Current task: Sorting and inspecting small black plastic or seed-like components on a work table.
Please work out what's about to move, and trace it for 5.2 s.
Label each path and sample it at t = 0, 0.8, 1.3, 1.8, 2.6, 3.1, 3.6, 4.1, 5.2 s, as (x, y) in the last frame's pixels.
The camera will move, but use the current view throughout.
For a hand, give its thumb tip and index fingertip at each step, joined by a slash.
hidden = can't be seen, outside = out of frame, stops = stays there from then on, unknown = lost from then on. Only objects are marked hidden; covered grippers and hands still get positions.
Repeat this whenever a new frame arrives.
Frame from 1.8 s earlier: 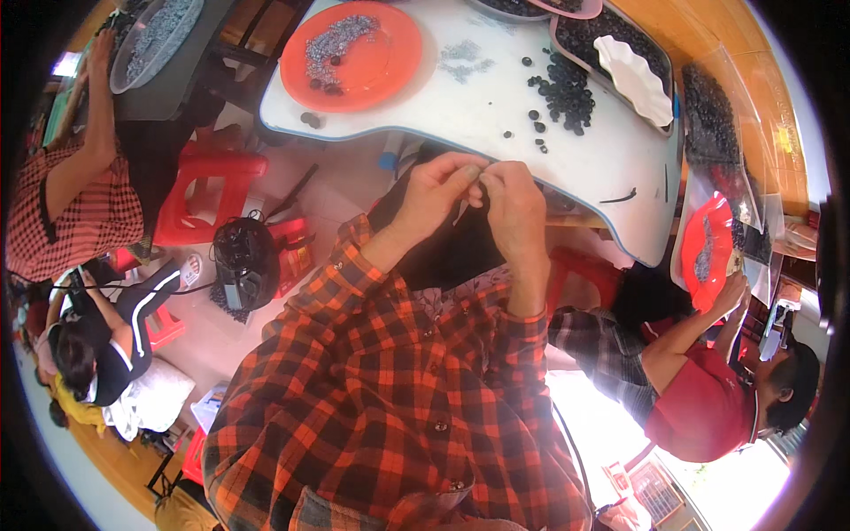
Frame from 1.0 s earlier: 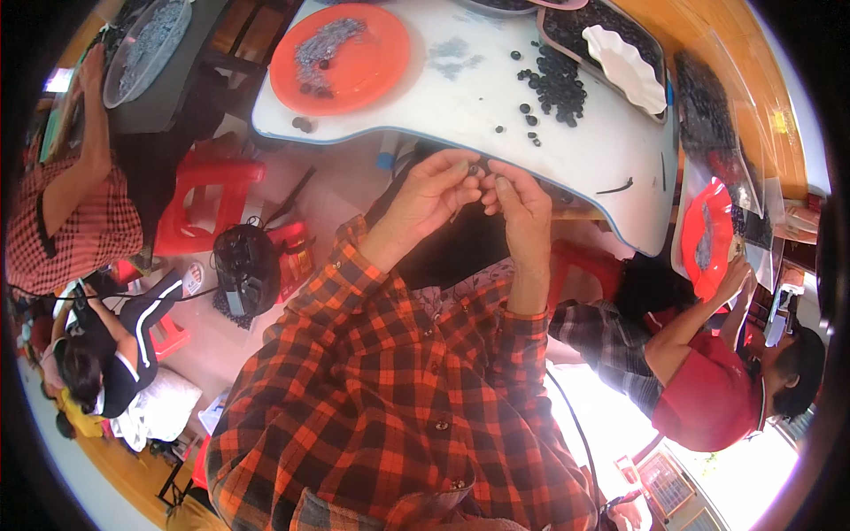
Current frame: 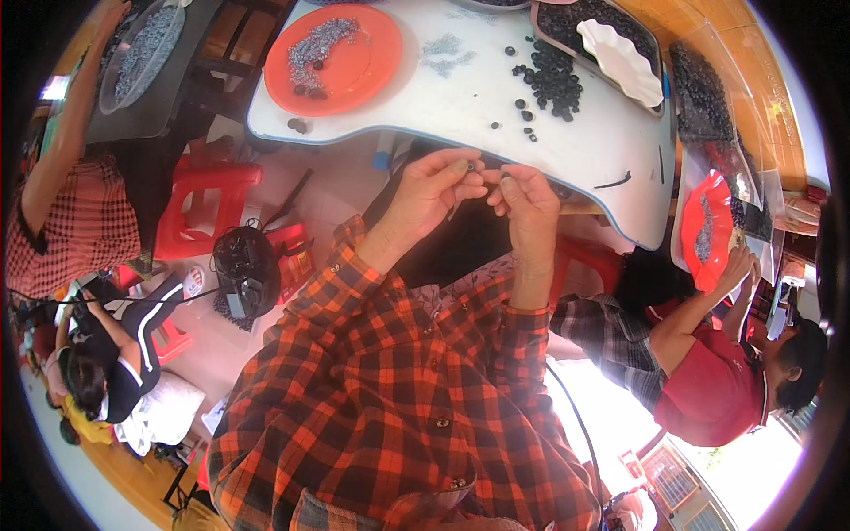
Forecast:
round black plastic cap: (471, 166) (486, 179) (491, 179) (490, 179) (483, 178) (483, 179) (486, 179) (487, 178) (477, 177)
left hand: (459, 162)/(474, 154) (472, 174)/(486, 167) (475, 175)/(487, 166) (475, 176)/(486, 167) (471, 171)/(485, 166) (472, 172)/(487, 168) (473, 172)/(487, 168) (474, 173)/(488, 168) (464, 170)/(482, 166)
right hand: (507, 177)/(503, 167) (496, 190)/(503, 177) (493, 190)/(499, 177) (490, 190)/(497, 176) (490, 185)/(494, 174) stops

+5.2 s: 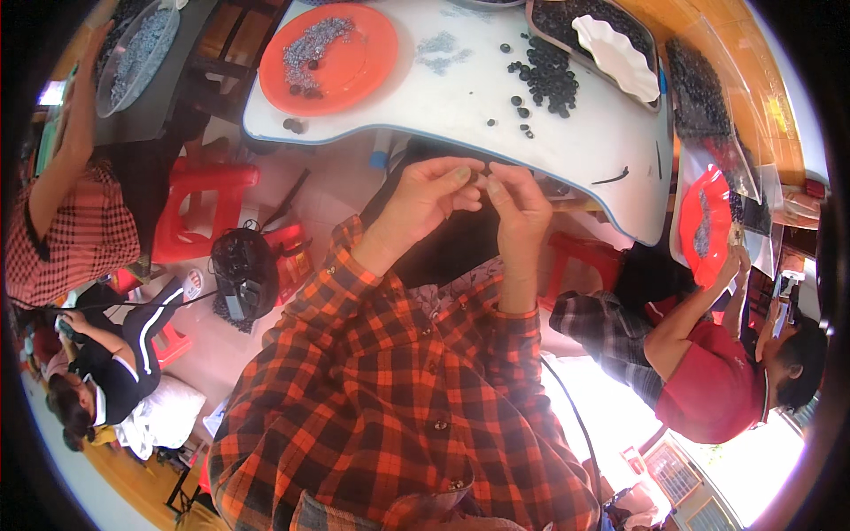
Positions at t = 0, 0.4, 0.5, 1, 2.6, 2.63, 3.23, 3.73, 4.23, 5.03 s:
right hand: (492, 182)/(493, 168) (492, 181)/(493, 169) (491, 181)/(492, 169) (492, 181)/(493, 169) (490, 179)/(490, 168) (490, 179)/(490, 168) (480, 183)/(480, 169) (475, 176)/(477, 169) (507, 152)/(509, 149) (498, 129)/(502, 119)

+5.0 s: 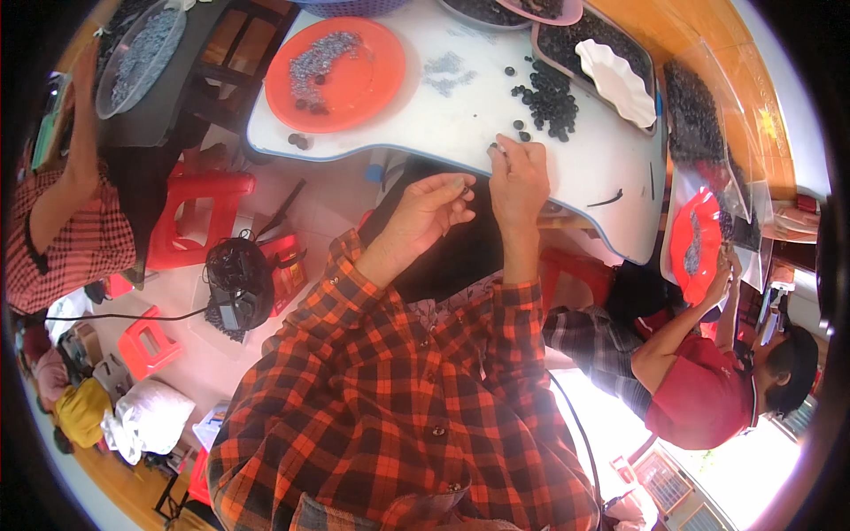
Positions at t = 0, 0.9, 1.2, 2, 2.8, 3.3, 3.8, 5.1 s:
small black plastic insert: (494, 146) (482, 190) (482, 191) hidden hidden hidden hidden hidden
left hand: (457, 180)/(471, 180) (462, 182)/(476, 179) (464, 185)/(478, 181) (464, 186)/(474, 181) (459, 181)/(475, 179) (462, 183)/(476, 181) (465, 188)/(477, 182) (472, 196)/(477, 186)
right hand: (498, 151)/(503, 141) (491, 194)/(488, 179) (487, 196)/(496, 176) (478, 196)/(482, 184) (484, 196)/(487, 188) (483, 196)/(486, 188) (487, 198)/(490, 190) (480, 200)/(485, 197)

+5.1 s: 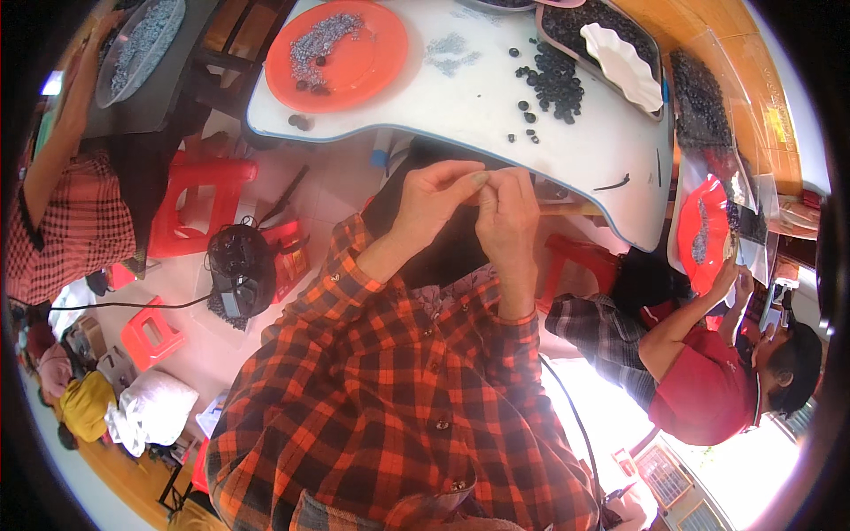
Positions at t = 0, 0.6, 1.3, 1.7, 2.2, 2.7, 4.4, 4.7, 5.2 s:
left hand: (477, 177)/(482, 167) (468, 172)/(481, 165) (477, 169)/(495, 166) (469, 177)/(486, 172) (493, 198)/(512, 196) (447, 169)/(464, 165) (468, 96)/(472, 102) outside (476, 77)/(473, 71)
right hand: (485, 181)/(490, 178) (496, 183)/(496, 172) (537, 408)/(547, 380) (595, 514)/(562, 518) (619, 511)/(587, 515) (480, 201)/(478, 188) (501, 203)/(505, 201) (482, 210)/(486, 210) (485, 200)/(488, 199)

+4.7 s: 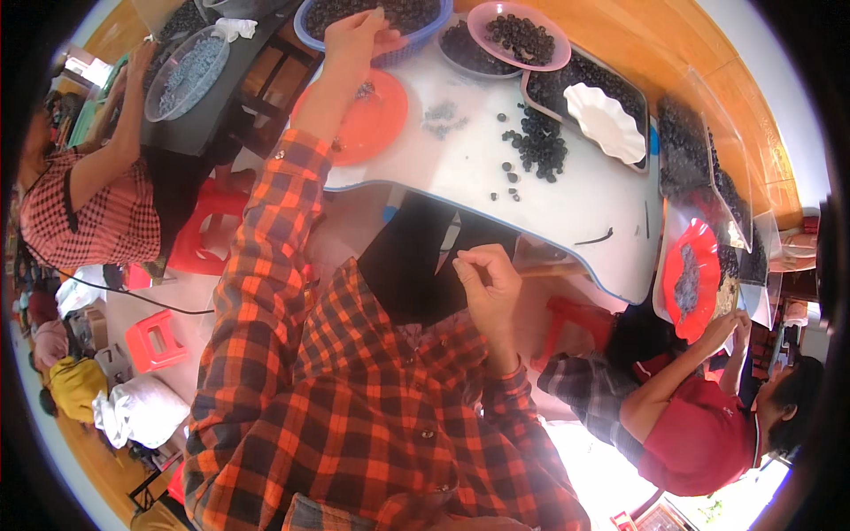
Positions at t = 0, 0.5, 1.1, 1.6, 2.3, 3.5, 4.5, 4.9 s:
round black plastic cap: (513, 177) (513, 177) (510, 178) (508, 180) hidden (490, 226) hidden hidden
left hand: (383, 12)/(393, 17) (466, 141)/(465, 137) (506, 179)/(513, 175) (496, 193)/(500, 178) (481, 231)/(482, 239) (478, 224)/(484, 232) (479, 233)/(481, 238) (478, 232)/(480, 239)
right hand: (462, 259)/(465, 259) (467, 251)/(469, 250) (474, 250)/(476, 249) (493, 240)/(500, 230) (484, 243)/(492, 230) (486, 241)/(496, 233) (477, 248)/(489, 247) (478, 249)/(489, 249)

